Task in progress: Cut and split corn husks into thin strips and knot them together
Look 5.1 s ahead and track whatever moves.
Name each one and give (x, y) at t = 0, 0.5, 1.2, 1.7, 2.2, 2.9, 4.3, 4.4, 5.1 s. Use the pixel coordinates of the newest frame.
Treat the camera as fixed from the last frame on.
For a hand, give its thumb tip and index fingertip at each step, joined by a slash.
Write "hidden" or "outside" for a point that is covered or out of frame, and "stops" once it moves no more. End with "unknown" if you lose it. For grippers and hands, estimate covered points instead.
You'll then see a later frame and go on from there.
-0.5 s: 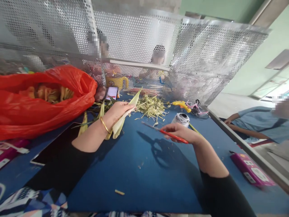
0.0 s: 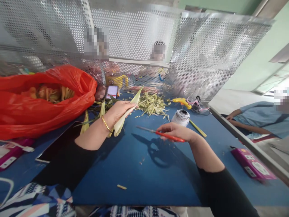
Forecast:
red and yellow scissors: (163, 134) (157, 124) (162, 131) (162, 131) (162, 131) (162, 131) (162, 118) (162, 119) (160, 125)
long pale green corn husk: (127, 113) (140, 116) (149, 123) (154, 125) (152, 124) (141, 133) (126, 116) (125, 116) (129, 121)
left hand: (137, 105)/(138, 109) (145, 110)/(144, 109) (143, 110)/(137, 100) (156, 126)/(155, 125) (157, 121)/(154, 118) (155, 127)/(149, 127) (137, 109)/(136, 110) (136, 108)/(136, 109) (140, 115)/(139, 117)
right hand: (159, 138)/(154, 135) (155, 123)/(156, 124) (152, 124)/(152, 116) (157, 121)/(155, 118) (161, 118)/(161, 121) (155, 120)/(153, 123) (159, 120)/(157, 119) (160, 120)/(156, 120) (154, 124)/(153, 127)

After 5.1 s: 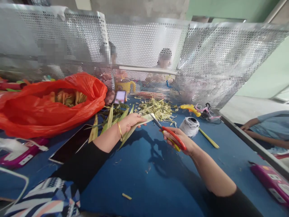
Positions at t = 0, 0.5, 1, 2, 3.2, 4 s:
red and yellow scissors: (168, 133) (168, 132) (168, 133) (165, 141) stops
long pale green corn husk: (135, 126) (135, 125) (134, 127) (156, 127) (153, 141) (152, 139)
left hand: (147, 121)/(146, 123) (147, 121)/(146, 122) (149, 124)/(146, 125) (160, 118)/(159, 115) (154, 116)/(156, 119) (152, 113)/(153, 116)
right hand: (161, 131)/(161, 134) (159, 132)/(163, 136) (161, 133)/(165, 139) (162, 110)/(158, 114) (155, 115)/(158, 119) (154, 114)/(157, 118)

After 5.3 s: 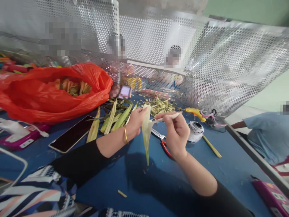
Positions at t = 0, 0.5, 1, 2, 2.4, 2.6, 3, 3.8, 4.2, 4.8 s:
long pale green corn husk: (147, 130) (142, 123) (147, 129) (157, 139) stops
left hand: (149, 108)/(147, 112) (143, 108)/(141, 113) (150, 110)/(148, 113) (159, 119)/(157, 117) (157, 117)/(158, 119) (157, 116)/(159, 119) (157, 117)/(159, 119) (156, 117)/(158, 121) (156, 118)/(157, 122) (156, 115)/(157, 118)
right hand: (166, 117)/(163, 119) (205, 157)/(204, 156) (189, 115)/(189, 113) (160, 116)/(165, 120) (158, 117)/(161, 119) (159, 116)/(161, 119) (158, 117)/(160, 119) (157, 116)/(160, 118) (158, 117)/(161, 121) (158, 115)/(161, 119)

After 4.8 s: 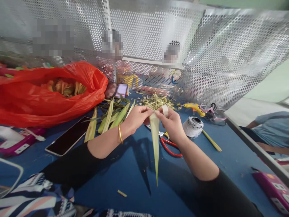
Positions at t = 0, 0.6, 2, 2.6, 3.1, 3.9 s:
long pale green corn husk: (155, 139) (157, 138) (153, 130) (156, 134) (157, 133) (148, 111)
left hand: (153, 112)/(155, 116) (153, 112)/(152, 116) (149, 108)/(148, 111) (156, 111)/(156, 114) (164, 113)/(158, 117) (144, 99)/(143, 102)
right hand: (155, 113)/(158, 116) (156, 113)/(160, 119) (196, 115)/(193, 114) (153, 115)/(160, 113) (150, 116)/(151, 118) (148, 118)/(148, 123)

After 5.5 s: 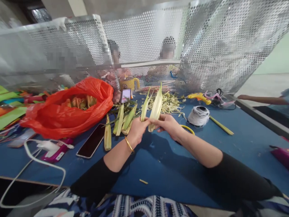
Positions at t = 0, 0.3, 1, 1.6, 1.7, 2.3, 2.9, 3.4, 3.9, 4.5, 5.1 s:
long pale green corn husk: (145, 107) (139, 110) (139, 108) (142, 106) (144, 107) (151, 111) (140, 108) (140, 108) (136, 108) (142, 106) (148, 104)
broad whitish corn husk: (156, 109) (152, 112) (150, 110) (151, 110) (152, 115) (152, 115) (155, 114) (162, 109) (185, 86) (180, 90) (164, 108)
left hand: (156, 119)/(150, 123) (152, 117)/(145, 122) (149, 116)/(147, 119) (148, 117)/(150, 122) (148, 118)/(151, 123) (148, 120)/(148, 126) (143, 119)/(144, 121) (150, 119)/(144, 124) (141, 120)/(136, 123) unknown
right hand: (149, 121)/(151, 121) (151, 121)/(155, 121) (153, 116)/(156, 119) (155, 118)/(157, 114) (157, 115)/(158, 114) (153, 121)/(157, 121) (159, 112)/(164, 114) (169, 105)/(170, 102) (201, 87)/(202, 83) (189, 94)/(189, 89) (166, 108)/(164, 105)

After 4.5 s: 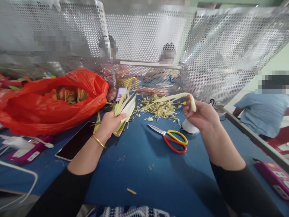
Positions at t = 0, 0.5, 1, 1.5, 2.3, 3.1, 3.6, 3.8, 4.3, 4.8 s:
long pale green corn husk: (139, 108) (145, 106) (133, 110) (137, 111) hidden (108, 101) (136, 111) (134, 112) (136, 110) (130, 109)
broad whitish corn husk: (180, 96) (162, 112) (142, 123) (141, 131) (146, 121) (148, 119) (147, 116) stops
right hand: (187, 101)/(188, 96) (163, 112)/(161, 109) (153, 119)/(153, 117) (146, 127)/(147, 130) (151, 121)/(150, 117) (150, 124)/(152, 124) (148, 121)/(152, 124) (149, 120)/(152, 123) (147, 124)/(149, 125) (147, 124)/(149, 125)

